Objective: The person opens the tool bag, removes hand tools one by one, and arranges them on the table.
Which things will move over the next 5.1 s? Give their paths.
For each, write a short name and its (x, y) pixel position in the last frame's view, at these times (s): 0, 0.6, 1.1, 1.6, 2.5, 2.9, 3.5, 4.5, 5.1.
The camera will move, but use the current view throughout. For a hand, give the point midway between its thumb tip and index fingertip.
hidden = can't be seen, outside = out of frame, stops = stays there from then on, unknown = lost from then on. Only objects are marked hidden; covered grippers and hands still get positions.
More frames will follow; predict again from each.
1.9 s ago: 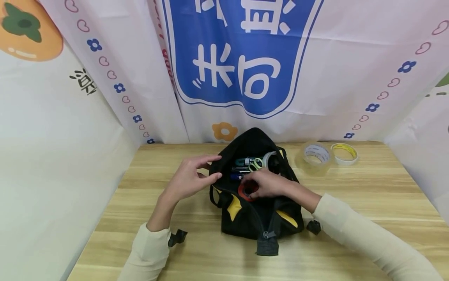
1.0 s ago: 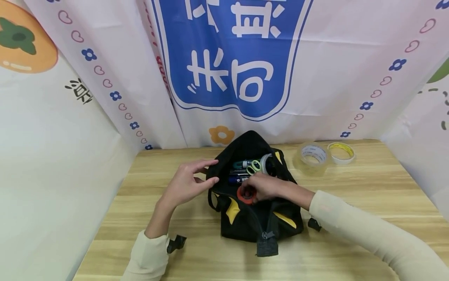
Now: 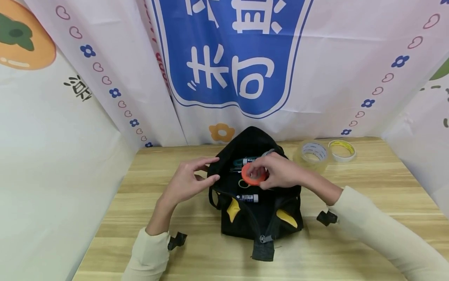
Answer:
red tape roll: (253, 173) (278, 153) (310, 152) (330, 156) (344, 166) (354, 167) (368, 162) hidden (367, 161)
right hand: (247, 180) (273, 163) (302, 160) (322, 164) (334, 172) (342, 171) (355, 166) (323, 152) (288, 147)

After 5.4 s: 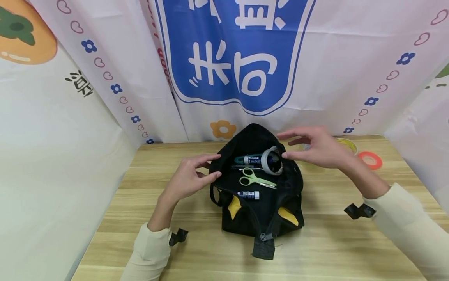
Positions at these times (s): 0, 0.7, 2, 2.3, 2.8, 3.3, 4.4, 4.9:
blue and white glue stick: (246, 194) (246, 194) (245, 194) (245, 195) (245, 185) (251, 176) (292, 154) (314, 154)
right hand: (274, 147) (241, 163) (236, 190) (238, 194) (240, 186) (247, 177) (289, 156) (310, 156)

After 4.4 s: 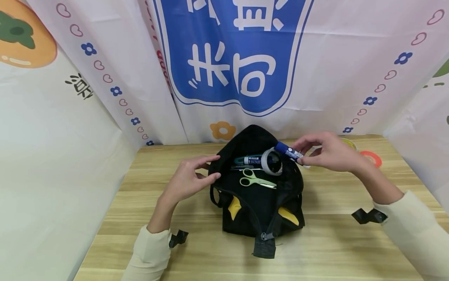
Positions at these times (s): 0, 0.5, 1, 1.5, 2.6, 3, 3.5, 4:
blue and white glue stick: (292, 154) (313, 154) (335, 157) (347, 163) (336, 184) (326, 188) stops
right hand: (289, 156) (310, 156) (330, 157) (342, 163) (330, 184) (319, 188) (318, 176) (296, 161)

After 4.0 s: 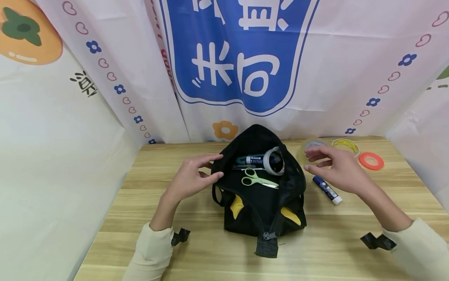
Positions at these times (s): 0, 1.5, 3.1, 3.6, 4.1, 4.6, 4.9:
white tape roll: (274, 162) (270, 163) (264, 177) (263, 177) (261, 179) (256, 183) (254, 180)
right hand: (298, 161) (250, 165) (244, 171) (247, 169) (245, 174) (244, 171) (245, 166)

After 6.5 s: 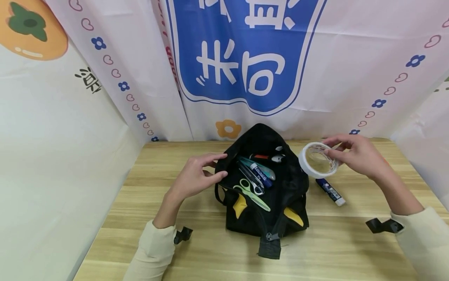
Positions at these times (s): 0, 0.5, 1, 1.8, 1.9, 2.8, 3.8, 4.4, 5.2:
white tape roll: (319, 160) (340, 163) (354, 168) (357, 172) stops
right hand: (317, 150) (338, 153) (352, 159) (357, 163) (357, 162) (316, 144) (267, 152) (250, 158) (250, 168)

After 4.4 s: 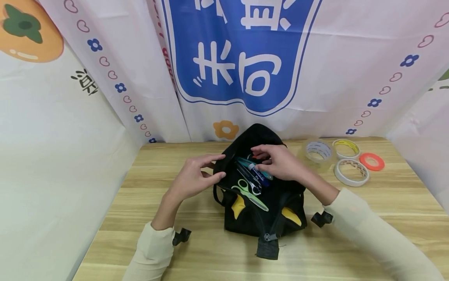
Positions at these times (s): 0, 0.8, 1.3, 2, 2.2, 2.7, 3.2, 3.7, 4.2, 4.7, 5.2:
blue and white glue stick: (259, 175) (256, 173) (255, 171) (259, 166) (275, 162) (320, 170) (337, 177) (336, 181) (333, 186) stops
right hand: (247, 159) (248, 168) (247, 170) (249, 162) (265, 157) (308, 163) (324, 170) (324, 175) (323, 175) (314, 165) (294, 156)

